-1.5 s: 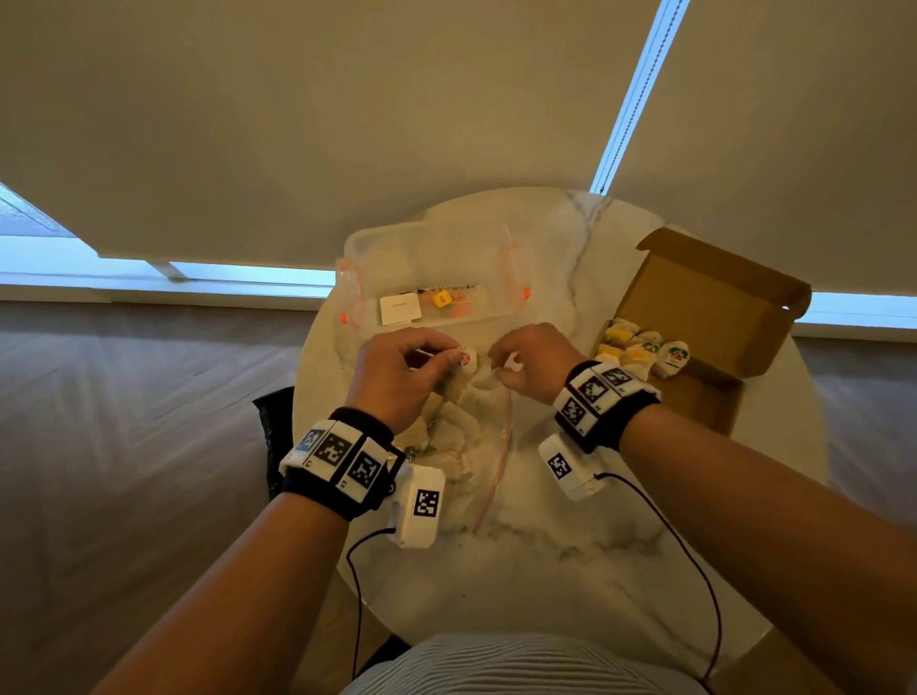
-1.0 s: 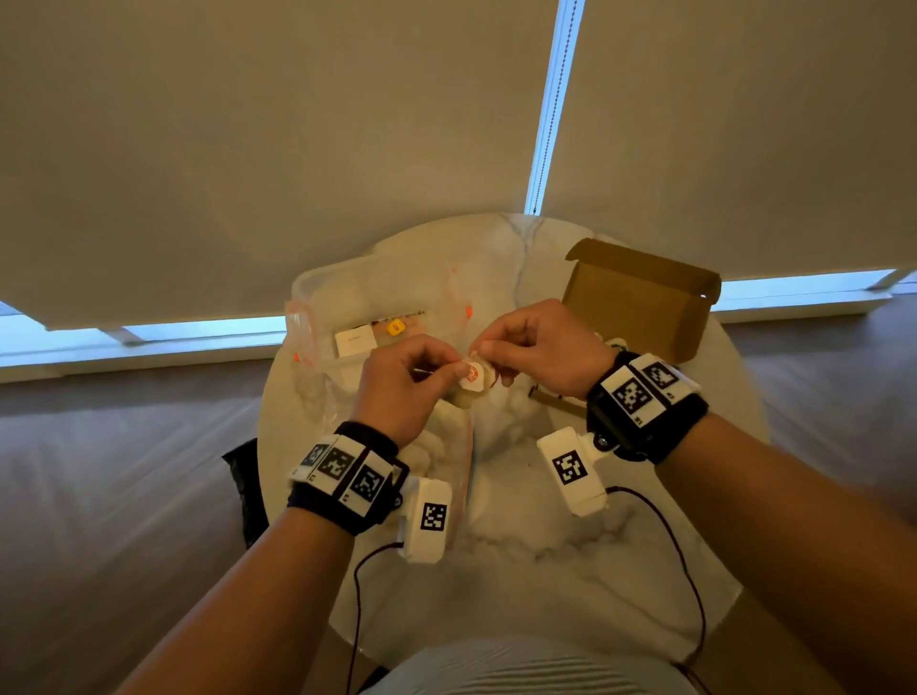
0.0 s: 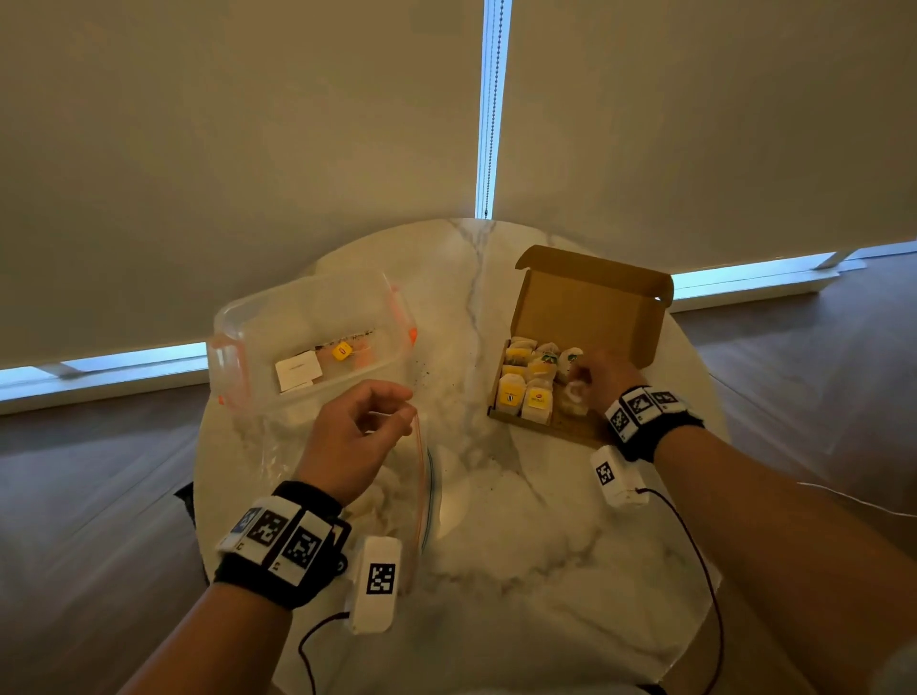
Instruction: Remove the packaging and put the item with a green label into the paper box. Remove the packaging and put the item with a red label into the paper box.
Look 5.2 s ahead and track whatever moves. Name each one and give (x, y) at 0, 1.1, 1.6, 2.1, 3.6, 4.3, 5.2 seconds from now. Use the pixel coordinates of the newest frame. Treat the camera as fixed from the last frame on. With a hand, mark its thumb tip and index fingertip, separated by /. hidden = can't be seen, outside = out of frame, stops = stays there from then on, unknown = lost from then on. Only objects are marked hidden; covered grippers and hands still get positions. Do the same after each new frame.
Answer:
clear zip bag of tea bags: (384, 494) (384, 494) (384, 494) (340, 518) (332, 503) (367, 493) (361, 494)
left hand: (407, 412)/(408, 398) (401, 418)/(405, 410) (401, 502)/(414, 478) (284, 575)/(282, 554) (388, 499)/(398, 487) (363, 475)/(380, 442) (364, 475)/(375, 447)
right hand: (577, 386)/(571, 382) (574, 372)/(587, 389) (470, 441)/(481, 458) (420, 464)/(427, 467) (411, 469)/(420, 459) (419, 473)/(415, 450) (403, 472)/(395, 464)

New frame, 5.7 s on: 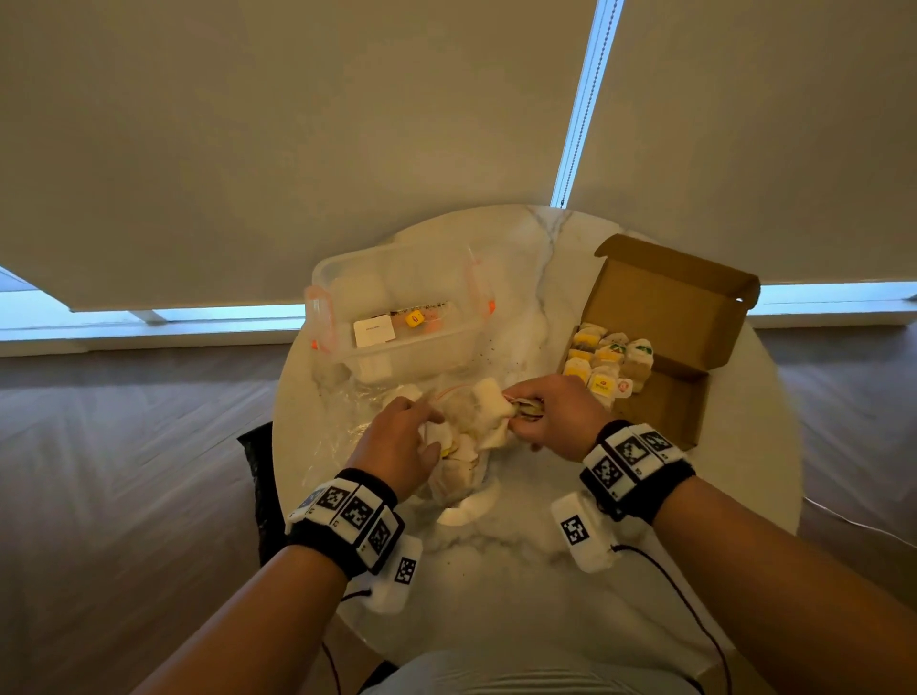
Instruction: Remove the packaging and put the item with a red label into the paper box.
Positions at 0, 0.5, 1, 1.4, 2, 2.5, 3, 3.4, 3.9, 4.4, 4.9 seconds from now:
clear zip bag of tea bags: (441, 451) (479, 500) stops
bunch of tea bags: (494, 406) (555, 365) (509, 394) (494, 385) (488, 389) (485, 397) (483, 411) (469, 405) (467, 372) (480, 373) (487, 389)
plain pale tea bag: hidden hidden hidden hidden hidden (506, 365) (535, 288) (571, 288) (523, 362) (528, 371) (488, 342)
left hand: (441, 442)/(446, 418) (525, 446)/(506, 376) (538, 388)/(550, 383) (512, 367)/(523, 364) (516, 369)/(520, 366) (510, 383)/(518, 367) (524, 418)/(522, 392) (496, 414)/(503, 372) (493, 369)/(511, 363) (508, 377)/(523, 372) (513, 385)/(522, 378)
right hand: (514, 421)/(496, 408) (564, 385)/(545, 366) (516, 416)/(484, 376) (509, 400)/(506, 369) (528, 368)/(511, 365) (523, 356)/(512, 358) (560, 263)/(548, 265) (586, 261)/(577, 269) (525, 345)/(516, 343) (522, 330)/(528, 322) (503, 315)/(507, 316)

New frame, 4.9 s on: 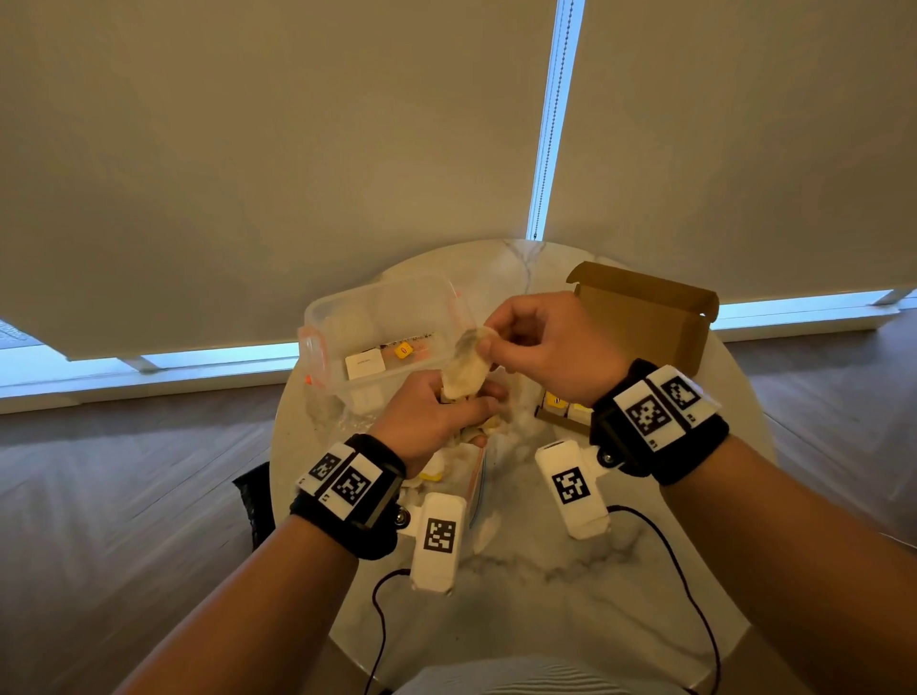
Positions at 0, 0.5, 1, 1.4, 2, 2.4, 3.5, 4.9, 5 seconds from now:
bunch of tea bags: (470, 408) (459, 393) (461, 396) (464, 396) (465, 395) (477, 393) (471, 396) (463, 410) (465, 411)
plain pale tea bag: (467, 364) (489, 370) (509, 344) (503, 374) (519, 363) (610, 338) (614, 398) (615, 390) (615, 390)
left hand: (494, 403)/(501, 396) (485, 388)/(495, 378) (485, 389)/(497, 383) (489, 390)/(500, 382) (485, 388)/(494, 379) (499, 388)/(508, 382) (495, 390)/(504, 385) (465, 380)/(485, 381) (464, 383)/(484, 383)
right hand: (479, 340)/(483, 340) (491, 363)/(489, 355) (509, 328)/(502, 336) (523, 341)/(512, 339) (532, 347)/(528, 324) (621, 325)/(616, 318) (622, 408)/(624, 409) (487, 389)/(489, 381) (485, 390)/(490, 378)

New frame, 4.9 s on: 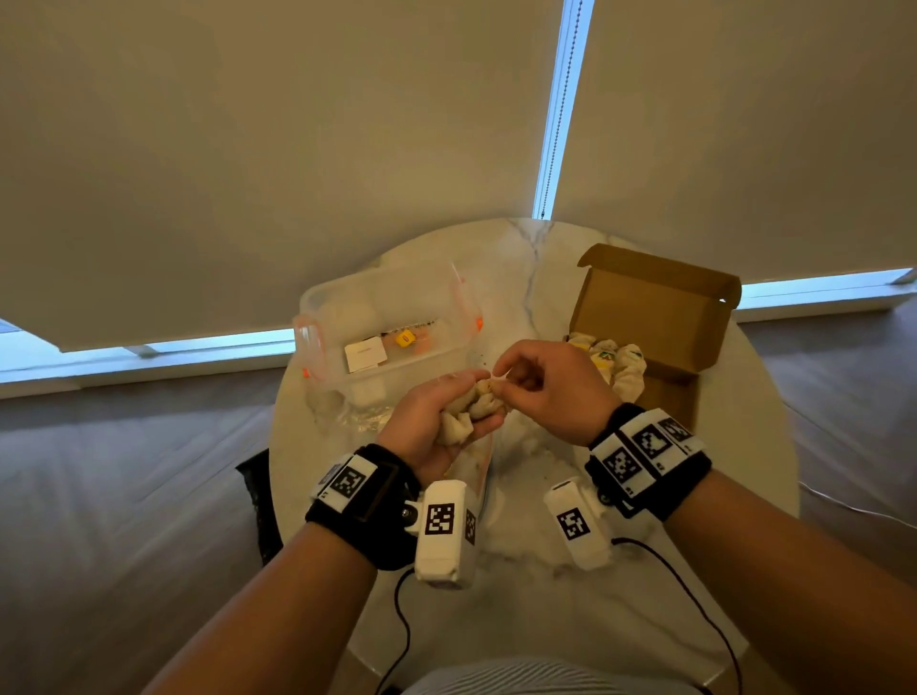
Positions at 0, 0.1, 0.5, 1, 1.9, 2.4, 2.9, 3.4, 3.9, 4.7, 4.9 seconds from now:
bunch of tea bags: (467, 408) (469, 409) (459, 402) (472, 396) (461, 367) (451, 368) (465, 391) (465, 399) (462, 402) (477, 387) (473, 380)
plain cream tea bag: hidden hidden hidden hidden (505, 401) (485, 375) (502, 372) (634, 373) (627, 409) (626, 402) (626, 400)
left hand: (470, 377)/(490, 376) (468, 380)/(489, 379) (451, 353)/(488, 370) (486, 371)/(494, 365) (458, 354)/(473, 348) (458, 356)/(476, 341) (478, 358)/(490, 351) (470, 373)/(479, 370) (467, 373)/(478, 372) (458, 350)/(491, 367) (455, 345)/(489, 356)
right hand: (493, 386)/(495, 377) (491, 388)/(496, 375) (461, 419)/(465, 412) (501, 359)/(502, 359) (524, 383)/(514, 376) (504, 355)/(494, 349) (509, 351)/(505, 325) (634, 358)/(626, 353) (629, 408)/(633, 401) (552, 366)/(558, 364) (471, 405)/(492, 387)

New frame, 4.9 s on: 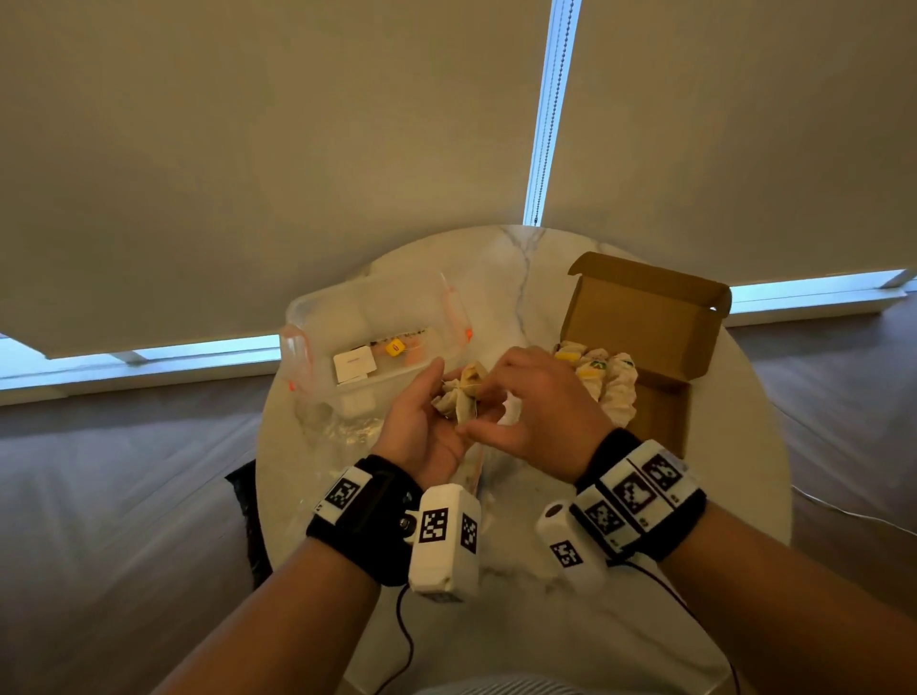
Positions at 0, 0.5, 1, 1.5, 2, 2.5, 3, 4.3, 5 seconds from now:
bunch of tea bags: (461, 394) (459, 403) (453, 392) (450, 399) (443, 378) hidden hidden hidden hidden
yellowish tea bag: (470, 378) (481, 372) (493, 358) (531, 306) (470, 377) (554, 343) (658, 419) hidden hidden
tea bag with yellow label: hidden hidden hidden hidden hidden (445, 393) (456, 398) (466, 386) (454, 385)
left hand: (442, 358)/(477, 369) (458, 415)/(481, 376) (454, 391)/(472, 382) (451, 399)/(467, 390) (451, 379)/(469, 368) (458, 393)/(469, 384) (468, 400)/(479, 389) (464, 376)/(483, 372) (462, 377)/(473, 374)
right hand: (458, 421)/(480, 402) (497, 351)/(488, 351) (505, 341)/(508, 324) (550, 288)/(556, 278) (474, 363)/(466, 356) (574, 329)/(565, 304) (665, 401)/(655, 403) (569, 350)/(566, 349) (492, 381)/(493, 378)

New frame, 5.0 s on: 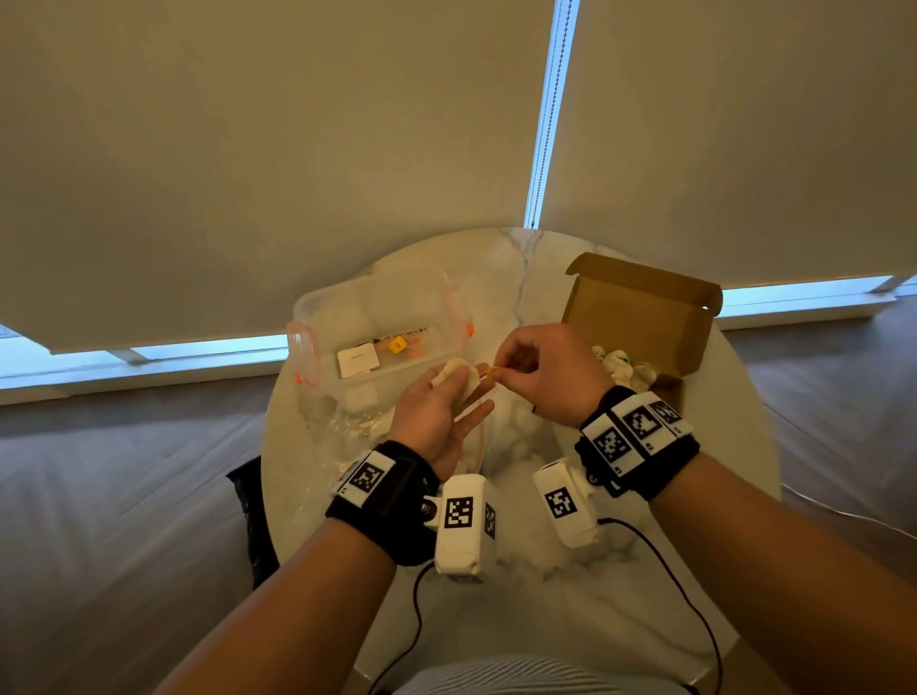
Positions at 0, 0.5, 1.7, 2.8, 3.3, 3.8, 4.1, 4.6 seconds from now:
tea bag with yellow label: (457, 377) (486, 389) (502, 388) (543, 386) (641, 386) stops
left hand: (465, 369)/(475, 367) (481, 376)/(493, 374) (493, 367)/(498, 371) (531, 399)/(526, 387) (512, 398)/(518, 394) (500, 401)/(506, 396) (477, 403)/(485, 401) (347, 455)/(336, 446)
right hand: (493, 373)/(494, 370) (538, 355)/(539, 355) (501, 373)/(497, 365) (551, 373)/(548, 370) (659, 370)/(665, 379) (646, 370)/(649, 375) (646, 380)/(660, 381) (475, 440)/(490, 469)

